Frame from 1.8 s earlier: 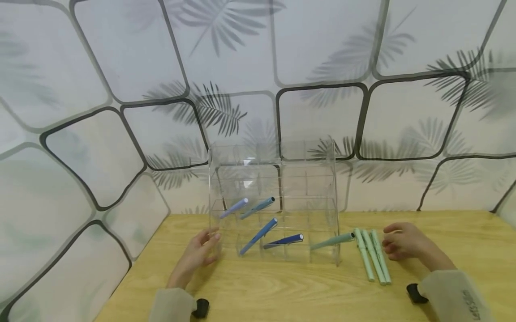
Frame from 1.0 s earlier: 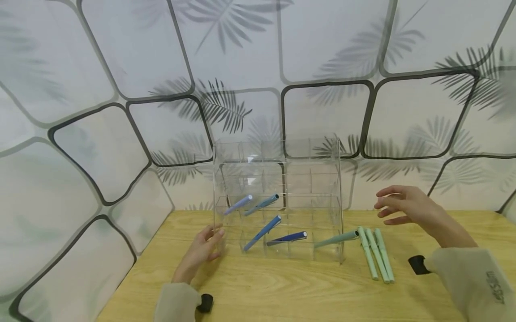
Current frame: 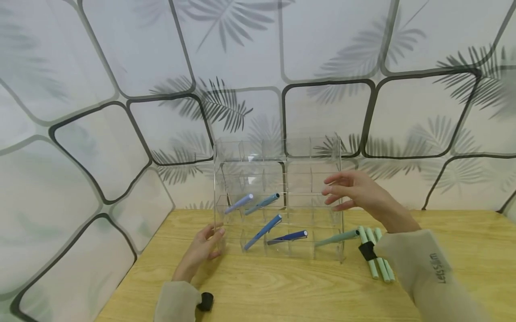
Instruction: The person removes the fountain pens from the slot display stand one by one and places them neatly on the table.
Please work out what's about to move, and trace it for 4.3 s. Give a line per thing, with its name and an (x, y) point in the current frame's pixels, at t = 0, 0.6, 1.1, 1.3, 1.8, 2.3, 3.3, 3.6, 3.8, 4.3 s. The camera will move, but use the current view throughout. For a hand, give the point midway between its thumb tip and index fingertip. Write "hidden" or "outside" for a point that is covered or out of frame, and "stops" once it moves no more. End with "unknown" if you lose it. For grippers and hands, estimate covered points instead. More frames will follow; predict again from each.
steel-blue fountain pen: (262, 203) (262, 203) (262, 203) (262, 203) (261, 205) (264, 202) (288, 197) (293, 194) (298, 193) (309, 195)
right hand: (325, 185) (296, 193) (281, 193) (278, 194) (271, 197) (272, 195) (299, 193) (306, 191) (311, 191) (323, 193)

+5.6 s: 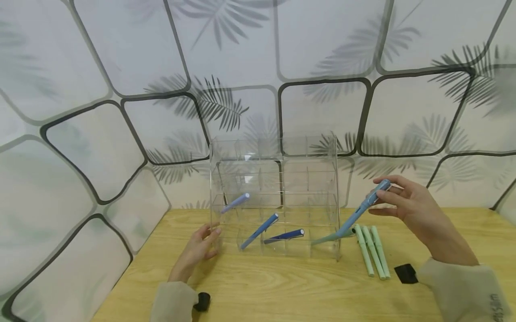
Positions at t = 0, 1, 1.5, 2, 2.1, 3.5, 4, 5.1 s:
steel-blue fountain pen: (364, 207) (403, 226) (400, 241) (392, 249) (392, 252) stops
right hand: (373, 187) (394, 197) (389, 216) (384, 225) (384, 227) (386, 222) (370, 189) (322, 173)

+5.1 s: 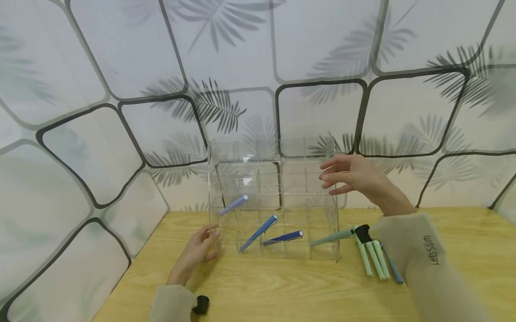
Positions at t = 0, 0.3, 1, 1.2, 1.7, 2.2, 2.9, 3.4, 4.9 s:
lavender fountain pen: (234, 205) (234, 205) (234, 205) (234, 205) (234, 205) (234, 205) (234, 204) (240, 201) (284, 187)
right hand: (320, 174) (301, 178) (272, 189) (267, 191) (254, 194) (246, 197) (237, 198) (248, 194) (298, 182)

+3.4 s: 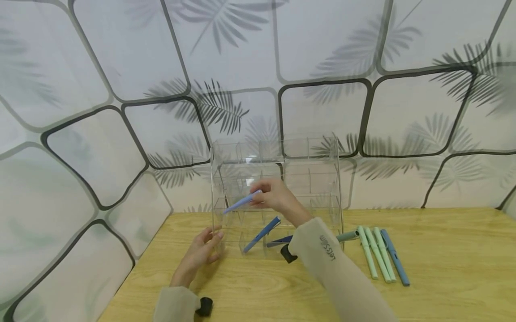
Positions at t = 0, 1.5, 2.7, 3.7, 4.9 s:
lavender fountain pen: (243, 202) (288, 188) (327, 186) (366, 194) (403, 207)
right hand: (251, 195) (301, 183) (340, 182) (382, 186) (418, 187)

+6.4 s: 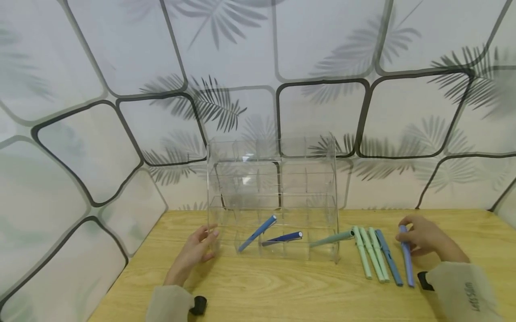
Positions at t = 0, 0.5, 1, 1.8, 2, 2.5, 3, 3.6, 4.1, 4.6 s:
gray-green fountain pen: (333, 238) (333, 238) (333, 238) (333, 238) (333, 238) (333, 238) (333, 239) (331, 239) (336, 232) (344, 224)

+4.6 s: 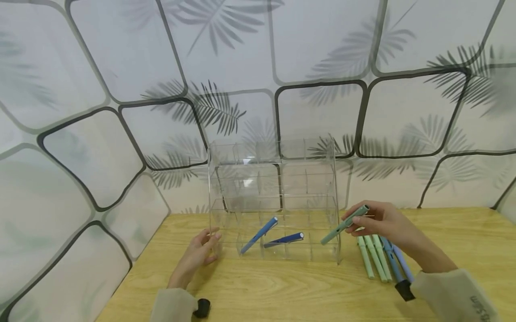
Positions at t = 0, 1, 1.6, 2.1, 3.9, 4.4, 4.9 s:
gray-green fountain pen: (345, 224) (370, 221) (389, 227) (409, 228) hidden hidden (412, 261)
right hand: (348, 218) (372, 205) (388, 203) (401, 205) unknown

